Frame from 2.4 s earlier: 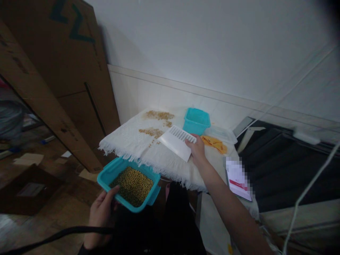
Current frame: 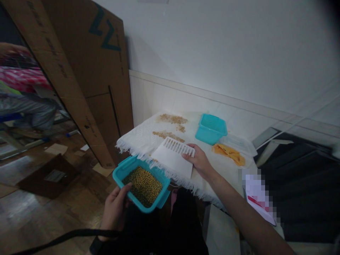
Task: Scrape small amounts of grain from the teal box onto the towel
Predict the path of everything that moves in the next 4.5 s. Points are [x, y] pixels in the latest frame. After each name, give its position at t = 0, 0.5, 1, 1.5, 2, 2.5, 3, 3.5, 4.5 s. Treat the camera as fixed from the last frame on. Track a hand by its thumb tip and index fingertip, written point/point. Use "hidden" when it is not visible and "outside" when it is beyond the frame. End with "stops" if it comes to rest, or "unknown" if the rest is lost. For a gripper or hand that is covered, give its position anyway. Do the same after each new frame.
white slotted scraper: [174, 157] [191, 143] [187, 137] [183, 141] [180, 142] [176, 144] [172, 152] [197, 141] [193, 148]
right hand: [181, 155]/[185, 147] [197, 141]/[203, 136] [192, 137]/[197, 132] [189, 140]/[194, 134] [186, 140]/[190, 134] [182, 141]/[187, 136] [179, 149]/[183, 142] [203, 140]/[208, 135] [201, 149]/[204, 144]

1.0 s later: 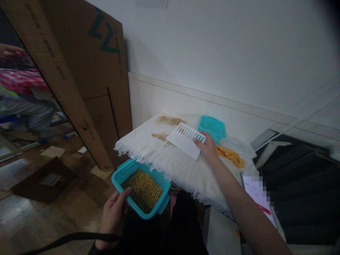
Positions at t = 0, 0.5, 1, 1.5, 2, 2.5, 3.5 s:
white slotted scraper: [186, 140] [182, 143] [179, 144] [175, 146] [171, 154] [196, 143] [193, 151]
right hand: [192, 139]/[196, 134] [189, 142]/[193, 136] [185, 142]/[190, 136] [182, 144]/[186, 138] [179, 152]/[183, 144] [202, 143]/[207, 137] [200, 152]/[203, 146]

